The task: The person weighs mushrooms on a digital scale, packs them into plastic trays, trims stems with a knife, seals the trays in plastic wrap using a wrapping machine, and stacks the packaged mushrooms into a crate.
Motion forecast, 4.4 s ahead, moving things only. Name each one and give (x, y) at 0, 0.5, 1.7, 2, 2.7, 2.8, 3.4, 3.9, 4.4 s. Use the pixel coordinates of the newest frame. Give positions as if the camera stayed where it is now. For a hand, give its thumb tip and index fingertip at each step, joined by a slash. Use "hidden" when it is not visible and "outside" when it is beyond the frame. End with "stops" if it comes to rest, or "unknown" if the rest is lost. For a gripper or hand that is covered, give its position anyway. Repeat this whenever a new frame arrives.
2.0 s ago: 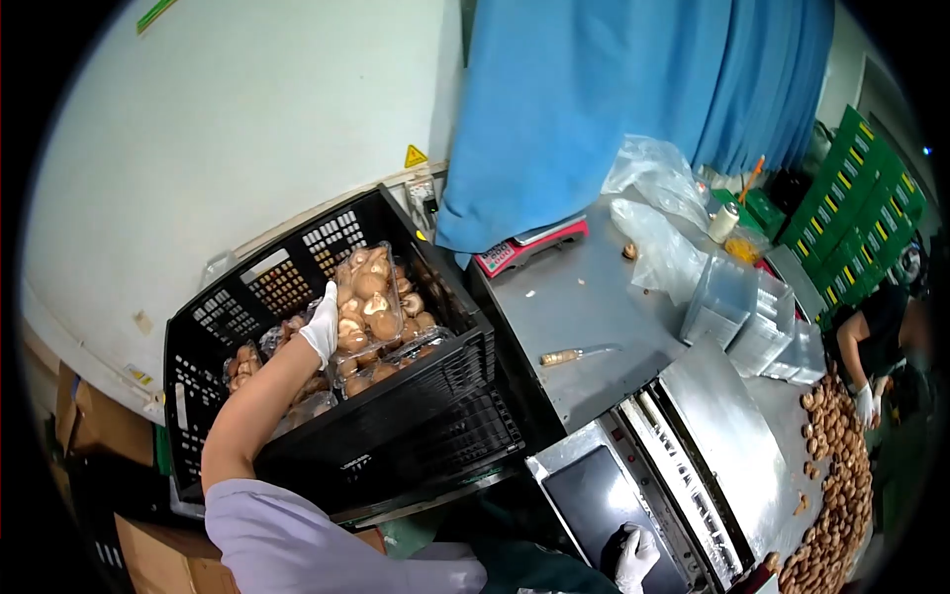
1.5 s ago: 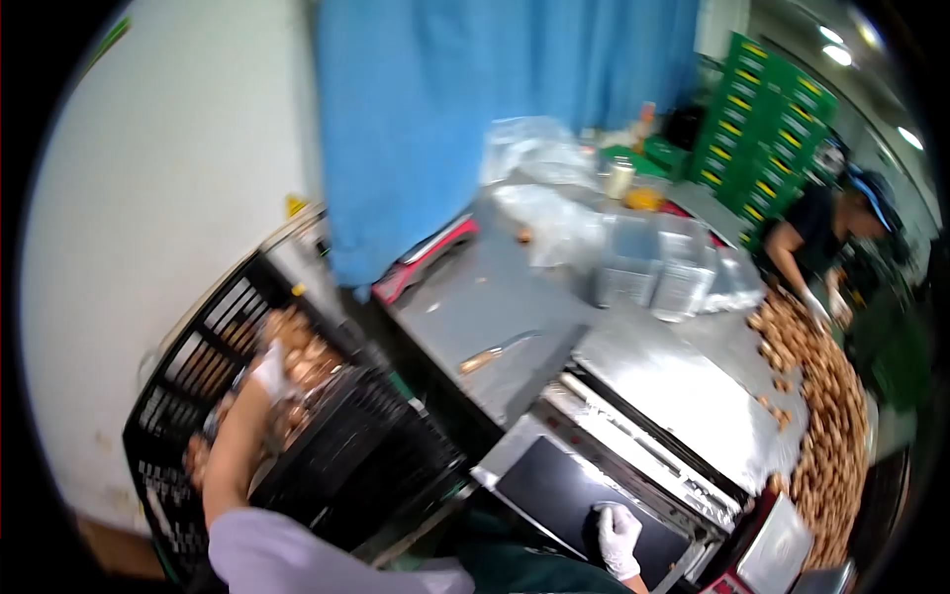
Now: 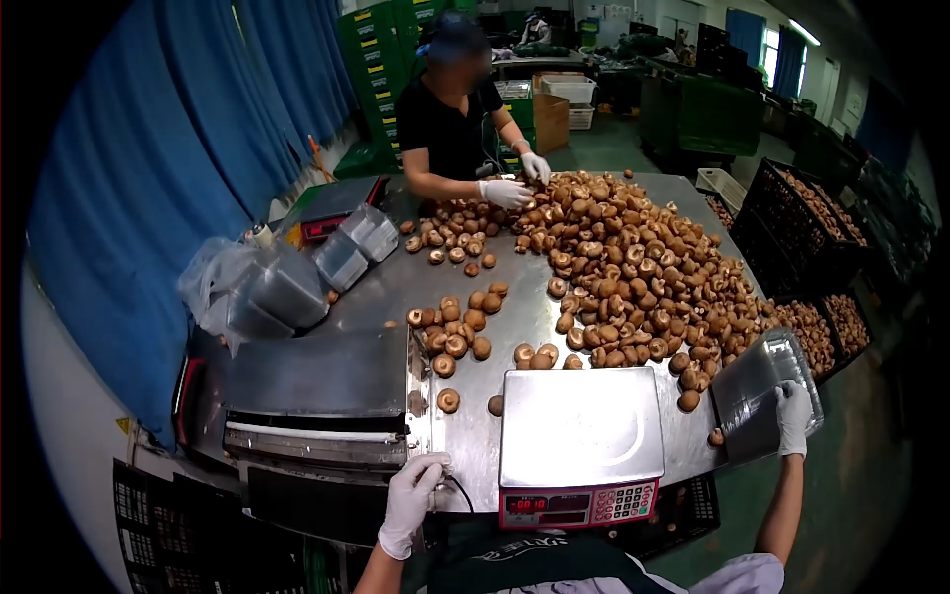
clear plastic tray: hidden (779, 390) (593, 424) stops
handful of brown mushrooms: (454, 330) (454, 330) (454, 330) (452, 336) (456, 366) (456, 362) (602, 397) (606, 407) (600, 407)
single brown mushroom: (524, 355) (524, 355) (524, 355) (524, 355) (524, 355) (524, 355) (524, 355) (524, 355) (496, 357)
left hand: (436, 468)/(445, 463) (458, 438)/(465, 433) (434, 386)/(448, 387) (430, 384)/(447, 386) (424, 372)/(453, 357) (427, 367)/(454, 353) (587, 386)/(581, 378) (603, 441)/(604, 398) (509, 360)/(479, 339)
right hand: (776, 392)/(785, 383) (786, 379)/(786, 392) (454, 289)/(466, 282) (436, 317)/(441, 309) (433, 345)/(438, 346) (439, 340)/(443, 339) (621, 375)/(616, 365) (619, 417)/(639, 387) (648, 435)/(666, 410)

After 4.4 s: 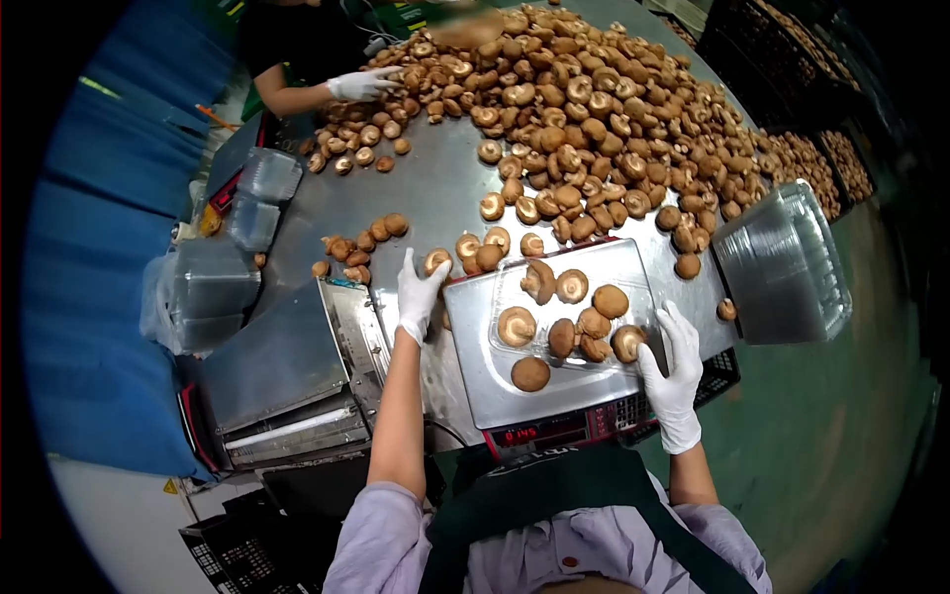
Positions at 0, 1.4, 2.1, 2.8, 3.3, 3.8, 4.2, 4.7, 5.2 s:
clear plastic tray: (566, 319) (591, 350) (574, 373) (574, 373) (574, 373) (568, 365) (518, 371) (263, 397) (224, 414)
handful of brown mushrooms: (568, 319) (580, 333) (557, 338) (569, 337) (572, 335) (569, 336) (524, 334) (301, 358) (254, 385)
single brown mushroom: (436, 263) (566, 327) (566, 330) (413, 298) (391, 289) (391, 289) (391, 289) hidden hidden
left hand: (449, 266)/(411, 249) (553, 359)/(542, 307) (495, 342)/(489, 315) (426, 311)/(411, 292) (425, 328)/(418, 311) (488, 366)/(482, 343) (439, 368)/(436, 347) (260, 393)/(260, 376) (226, 409)/(230, 400)
right hand: (640, 348)/(659, 313) (635, 331)/(660, 293) (598, 341)/(613, 311) (588, 366)/(582, 325) (692, 336)/(693, 318) (652, 325)/(651, 318) (617, 325)/(621, 317) (354, 337)/(365, 324) (275, 369)/(288, 359)

